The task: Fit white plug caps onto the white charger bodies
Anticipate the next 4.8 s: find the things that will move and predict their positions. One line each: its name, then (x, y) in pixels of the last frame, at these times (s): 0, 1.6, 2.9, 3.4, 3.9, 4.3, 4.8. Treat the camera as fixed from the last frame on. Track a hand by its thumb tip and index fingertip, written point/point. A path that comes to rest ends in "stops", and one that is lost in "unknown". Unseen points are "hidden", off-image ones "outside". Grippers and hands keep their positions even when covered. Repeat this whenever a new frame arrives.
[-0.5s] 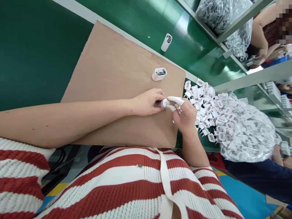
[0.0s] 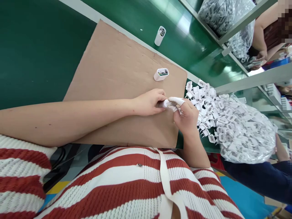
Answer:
white charger body: (160, 36) (160, 36) (164, 106) (161, 105) (159, 105) (160, 105) (158, 106)
white plug cap: hidden (215, 100) (178, 103) (165, 104) (163, 105) (165, 104) (162, 105)
left hand: (167, 109)/(166, 109) (149, 19)/outside (166, 112)/(165, 106) stops
right hand: (176, 105)/(170, 99) (194, 97)/(195, 88) (176, 105)/(178, 97) (169, 108)/(168, 100) (170, 107)/(167, 101) (171, 106)/(170, 101) (172, 108)/(166, 103)

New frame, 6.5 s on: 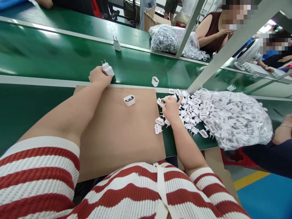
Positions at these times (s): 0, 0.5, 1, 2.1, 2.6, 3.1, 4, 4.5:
white charger body: (109, 71) (97, 74) (97, 74) (97, 74) (97, 74) (97, 74) hidden hidden
white charger body: (130, 100) (130, 100) (130, 100) (130, 100) (130, 100) (130, 100) (141, 120) (139, 122)
white charger body: (155, 82) (148, 82) (141, 113) (123, 122) (123, 124) (111, 75) (92, 79) (92, 79)
white plug cap: (105, 66) (93, 68) (93, 68) hidden hidden hidden hidden hidden
white plug cap: (161, 102) (157, 104) (156, 106) (114, 121) (120, 124) (110, 70) (88, 74) hidden
white plug cap: hidden hidden hidden hidden hidden (160, 121) (142, 118) (139, 120)
left hand: (119, 75)/(105, 73) (146, 85)/(153, 75) (146, 112)/(146, 107) (142, 124)/(140, 123) (142, 126)/(142, 120) (119, 75)/(111, 71) (147, 124)/(146, 121) (147, 124)/(144, 123)
right hand: (166, 106)/(161, 103) (160, 100)/(160, 100) (160, 107)/(159, 101) (145, 122)/(136, 118) (144, 122)/(140, 112) (166, 122)/(158, 120) (148, 118)/(143, 114) (148, 120)/(139, 116)

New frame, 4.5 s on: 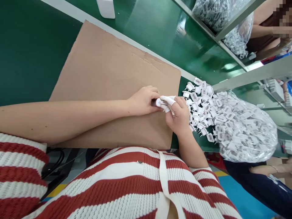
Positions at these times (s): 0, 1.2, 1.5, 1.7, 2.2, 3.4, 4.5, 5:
white charger body: (155, 103) (156, 103) (157, 104) (157, 104) (158, 105) (176, 98) (170, 37) (160, 11)
white plug cap: (159, 102) (159, 104) (159, 105) (162, 104) (160, 104) (183, 97) (188, 31) outside
white plug cap: hidden hidden hidden hidden hidden hidden (170, 119) (183, 98)
left hand: (164, 109)/(160, 106) (159, 103)/(160, 106) (160, 104)/(165, 102) unknown
right hand: (168, 106)/(162, 98) (169, 106)/(163, 100) (169, 107)/(165, 96) (169, 107)/(165, 96) (169, 106)/(164, 97) (169, 109)/(159, 102) (172, 122)/(169, 118) (191, 100)/(187, 88)

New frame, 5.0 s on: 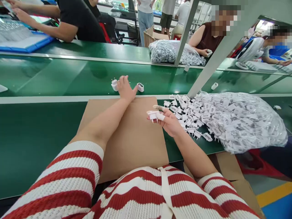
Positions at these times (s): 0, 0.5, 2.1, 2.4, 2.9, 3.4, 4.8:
white charger body: (140, 88) (142, 102) (132, 128) (128, 126) (146, 105) (125, 85) (33, 82)
white plug cap: (153, 116) (152, 113) (137, 127) (133, 125) (148, 105) (123, 81) (25, 78)
left hand: (138, 85)/(126, 77) (145, 104)/(147, 99) (150, 129)/(149, 129) (150, 129)/(150, 128) (142, 109)/(141, 106) (125, 85)/(112, 76) (157, 128)/(159, 117)
right hand: (156, 115)/(154, 108) (158, 112)/(161, 103) (151, 123)/(147, 123) (153, 124)/(147, 122) (146, 120)/(150, 106) (167, 131)/(174, 121) (168, 98)/(171, 94)

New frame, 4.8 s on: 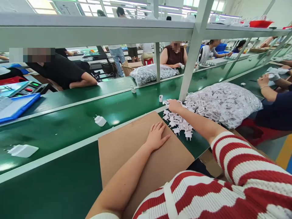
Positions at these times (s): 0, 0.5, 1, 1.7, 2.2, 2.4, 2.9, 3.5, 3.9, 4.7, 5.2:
white charger body: (161, 98) (161, 98) (161, 98) (161, 98) (144, 105) (148, 119) (147, 137) (147, 137) (147, 137) (152, 140) (151, 141)
white plug cap: hidden hidden (166, 114) (158, 148) (158, 130) (160, 130) (159, 135) (162, 124) (162, 125) (154, 137) (151, 139)
white plug cap: hidden (161, 105) (155, 108) (155, 108) (155, 108) (155, 108) (141, 114) (157, 112) (165, 112) stops
left hand: (169, 136)/(166, 126) (169, 136)/(166, 127) (168, 135)/(167, 128) (142, 111)/(135, 109) (142, 108)/(139, 107) (145, 122)/(144, 119) (142, 117)/(137, 112) (158, 120)/(161, 114) (155, 142)/(139, 134) (160, 139)/(155, 139) (159, 139)/(154, 140)
right hand: (166, 108)/(167, 104) (163, 108)/(164, 105) (165, 114)/(163, 112) (163, 146)/(157, 149) (159, 129)/(155, 128) (162, 127)/(158, 127) (158, 135)/(156, 129) (164, 124)/(163, 120) (164, 127)/(164, 120) (159, 135)/(154, 132) (158, 136)/(150, 133)

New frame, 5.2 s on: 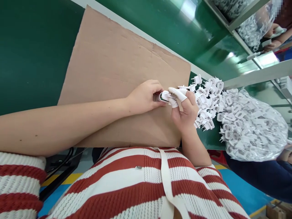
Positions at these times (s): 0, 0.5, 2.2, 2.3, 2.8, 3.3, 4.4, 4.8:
white charger body: (162, 97) (158, 97) hidden (143, 12) (122, 1) stops
white plug cap: (166, 96) (162, 97) hidden (144, 1) outside stops
right hand: (174, 101)/(169, 88) (173, 100)/(164, 92) (175, 99)/(172, 90) (173, 99)/(171, 92) (170, 93)/(173, 86) (170, 93)/(176, 87) (174, 95)/(179, 85) (173, 96)/(181, 83)

